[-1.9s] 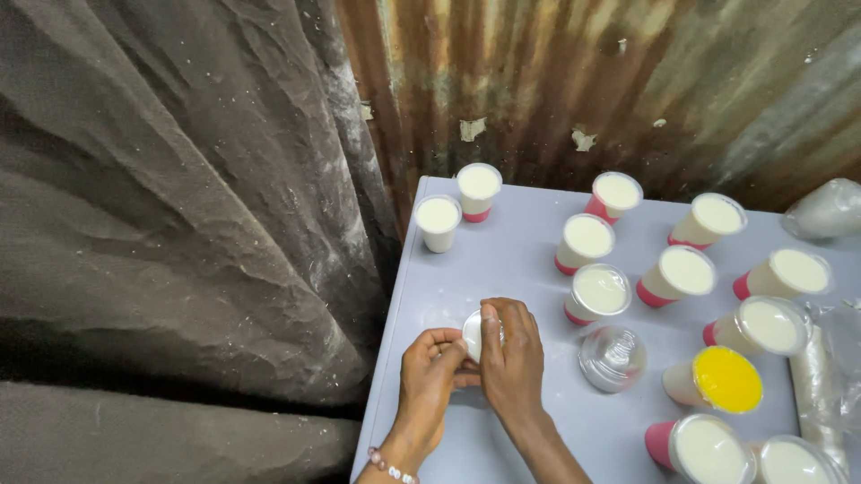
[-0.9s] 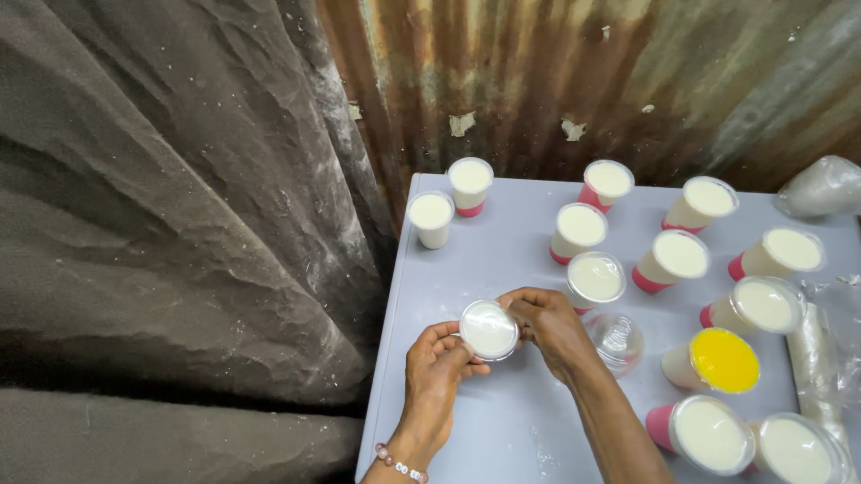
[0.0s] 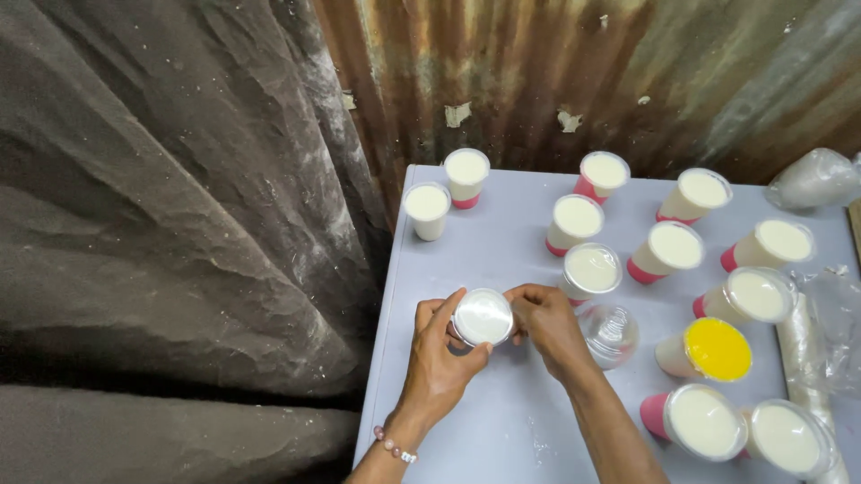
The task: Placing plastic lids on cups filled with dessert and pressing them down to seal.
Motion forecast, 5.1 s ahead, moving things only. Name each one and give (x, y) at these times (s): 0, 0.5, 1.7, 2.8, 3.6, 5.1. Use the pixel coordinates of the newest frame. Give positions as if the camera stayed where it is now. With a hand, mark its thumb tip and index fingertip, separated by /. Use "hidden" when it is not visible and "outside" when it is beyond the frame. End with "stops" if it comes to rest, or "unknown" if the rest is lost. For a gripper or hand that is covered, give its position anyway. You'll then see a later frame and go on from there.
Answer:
cup of white dessert with pink base: (482, 321) (484, 318) (502, 317) (536, 272) stops
cup of plain white dessert: (426, 210) (426, 210) (426, 210) (426, 210) (433, 223) (462, 341)
clear plastic lid: (483, 317) (485, 313) (502, 313) (537, 267) stops
clear plastic lid: hidden hidden hidden (612, 326) (627, 345) (466, 338)
left hand: (487, 348)/(462, 291) (488, 347)/(470, 292) (512, 344)/(481, 278) (529, 289)/(508, 229) (452, 241)/(412, 187) (446, 335)/(453, 323)
right hand: (518, 313)/(500, 317) (502, 284)/(490, 288) (536, 320)/(526, 308) (587, 338)/(648, 291) (689, 311)/(602, 306) (484, 314)/(468, 300)

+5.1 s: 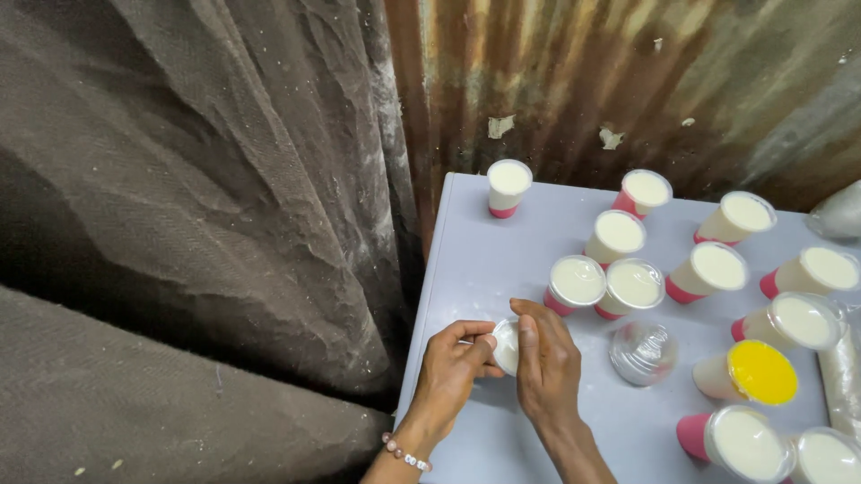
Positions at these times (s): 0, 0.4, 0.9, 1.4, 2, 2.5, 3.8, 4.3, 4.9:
left hand: (490, 339)/(495, 329) (491, 345)/(494, 327) (488, 339)/(493, 329) (490, 339)/(500, 331) (495, 345)/(501, 334) (498, 360)/(498, 326) (499, 368)/(492, 323) (510, 373)/(487, 313) (527, 366)/(488, 301)
right hand: (532, 321)/(513, 306) (541, 317)/(519, 305) (537, 315)/(514, 302) (548, 316)/(515, 301) (527, 319)/(509, 313) (526, 319)/(507, 313) (549, 317)/(513, 306) (538, 324)/(523, 321) (534, 333)/(522, 327)

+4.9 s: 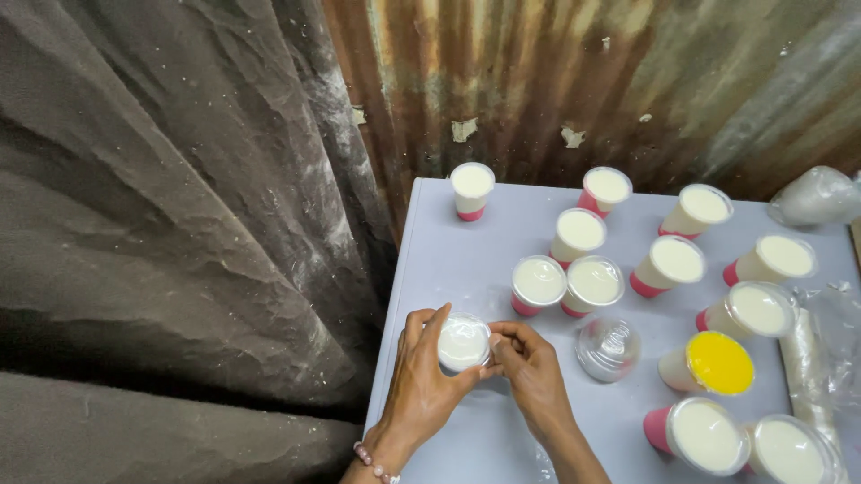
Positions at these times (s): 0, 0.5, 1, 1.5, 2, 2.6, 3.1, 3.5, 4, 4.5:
cup of plain white dessert: (463, 346) (459, 315) (457, 245) (497, 232) (524, 226) stops
cup of white dessert with pink base: (471, 191) (471, 191) (471, 191) (471, 191) (471, 191) (471, 190) (468, 279) (497, 348) (506, 363) (500, 362)
clear plastic lid: (463, 342) (461, 311) (458, 240) (498, 225) (526, 218) stops
clear plastic lid: hidden hidden (608, 338) (607, 338) (643, 336) (662, 356) (623, 353) (556, 349) (510, 359) (502, 359)
left hand: (487, 370)/(447, 306) (462, 343)/(449, 285) (460, 269)/(446, 214) (494, 252)/(490, 199) (506, 233)/(519, 184) (481, 206)/(459, 155) (478, 301)/(459, 234) (502, 379)/(486, 299) (474, 370)/(484, 346) (482, 357)/(487, 343)
right hand: (494, 337)/(483, 330) (504, 352)/(499, 329) (593, 346)/(630, 316) (591, 346)/(633, 312) (642, 338)/(654, 315) (709, 342)/(643, 324) (675, 325)/(597, 327) (535, 347)/(550, 319) (492, 362)/(515, 329) (523, 329)/(498, 320)

